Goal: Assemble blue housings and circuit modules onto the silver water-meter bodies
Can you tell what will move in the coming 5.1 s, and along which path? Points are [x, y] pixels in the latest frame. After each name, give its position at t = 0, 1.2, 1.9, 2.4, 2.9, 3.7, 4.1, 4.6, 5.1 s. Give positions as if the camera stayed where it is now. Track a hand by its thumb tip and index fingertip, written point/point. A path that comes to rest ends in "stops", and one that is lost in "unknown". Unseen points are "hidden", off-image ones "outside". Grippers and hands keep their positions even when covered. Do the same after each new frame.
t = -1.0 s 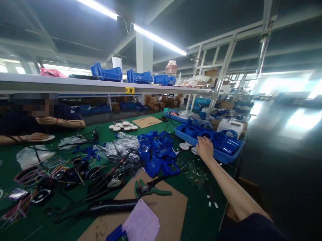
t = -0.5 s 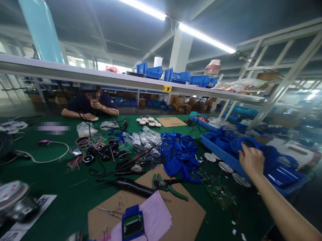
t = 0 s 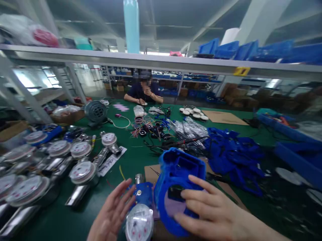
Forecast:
blue plastic meter housing: [179, 187] [92, 186] [106, 181] [117, 186] [125, 189] [139, 206] [139, 209] [142, 211] [142, 211]
silver water-meter body with white dial: [139, 220] [139, 220] [139, 220] [139, 220] [139, 220] [139, 220] [139, 220] [143, 226] [144, 227]
left hand: [107, 213]/[123, 186] [75, 194]/[80, 186] [88, 193]/[96, 190] [96, 192]/[107, 194] [107, 192]/[114, 189] [130, 192]/[136, 189] [124, 194]/[133, 192] [131, 188]/[133, 181] [130, 191]/[130, 183]
right hand: [193, 220]/[179, 220] [145, 189]/[142, 186] [119, 195]/[123, 208] [117, 199]/[119, 192] [126, 200]/[127, 200] [144, 174]/[140, 175] [145, 178]/[140, 177] [147, 181]/[143, 179] [146, 179]/[142, 180]

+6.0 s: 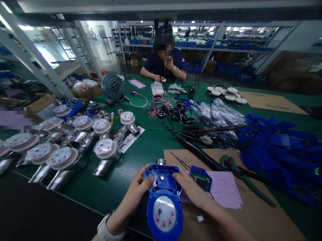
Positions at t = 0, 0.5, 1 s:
left hand: [155, 176]/[154, 166] [154, 196]/[151, 175] [154, 194]/[150, 177]
right hand: [173, 171]/[166, 170] [171, 194]/[176, 168] [176, 188]/[177, 167]

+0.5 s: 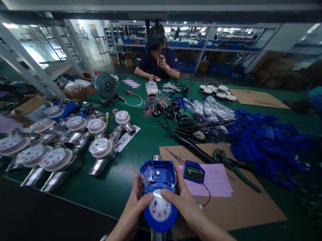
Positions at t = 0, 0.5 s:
right hand: [166, 188]/[171, 163] [171, 181]/[172, 163]

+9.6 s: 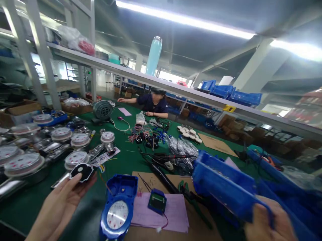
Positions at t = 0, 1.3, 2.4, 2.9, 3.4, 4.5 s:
small black module with coloured wires: [83, 173] [110, 146] [108, 150] [111, 150] [114, 151] [111, 153]
small blue bin of screws: [225, 184] [124, 151] [119, 152] [117, 148] stops
pink paper sheet: [171, 212] [157, 170] [155, 166] stops
left hand: [79, 178]/[83, 168] [110, 148]/[112, 147] [109, 150]/[109, 152] [111, 150]/[112, 152] [114, 152]/[114, 153] [110, 152]/[111, 152]
right hand: [255, 203]/[249, 202] [138, 162]/[136, 161] [131, 159]/[131, 158] [128, 155]/[127, 156] [118, 155]/[119, 157] [127, 160]/[128, 162]

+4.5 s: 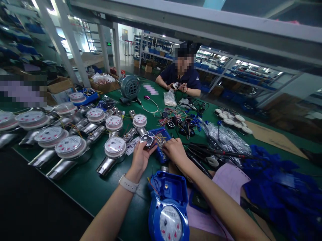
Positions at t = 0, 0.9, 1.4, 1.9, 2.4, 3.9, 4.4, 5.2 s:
small black module with coloured wires: [147, 141] [153, 145] [148, 143] [150, 143] [151, 142] [152, 144] [152, 145] [157, 152]
left hand: [147, 141]/[147, 139] [153, 142]/[156, 144] [146, 140]/[152, 142] [147, 141]/[153, 142] [150, 141]/[153, 142] [152, 141]/[155, 146] [153, 143]/[154, 148] [159, 149]/[159, 155]
right hand: [162, 149]/[163, 150] [162, 142]/[160, 142] [161, 147]/[163, 147] [166, 143]/[165, 143] [162, 146]/[161, 146] [165, 147]/[165, 148] [164, 151]/[166, 152] [166, 146]/[162, 145]

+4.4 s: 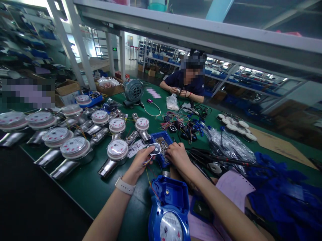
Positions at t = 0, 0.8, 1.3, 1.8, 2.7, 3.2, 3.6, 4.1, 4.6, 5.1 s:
silver water-meter body with white dial: [171, 227] [171, 227] [171, 227] [171, 227] [171, 227] [171, 232] [171, 232] [170, 235] stops
small black module with coloured wires: [154, 149] [159, 156] [156, 153] [150, 163] [141, 181] stops
metal tweezers: hidden hidden hidden [188, 181] [196, 159] [199, 184] [184, 185] stops
left hand: [155, 147]/[156, 152] [161, 153]/[161, 159] [159, 150]/[157, 159] unknown
right hand: [166, 155]/[167, 157] [168, 150]/[164, 149] [174, 154]/[168, 146] [196, 185]/[195, 183] [195, 168]/[193, 164] [197, 185]/[188, 180] [181, 189]/[176, 185] [179, 186]/[175, 184] [180, 187]/[175, 185] [180, 189]/[174, 187]

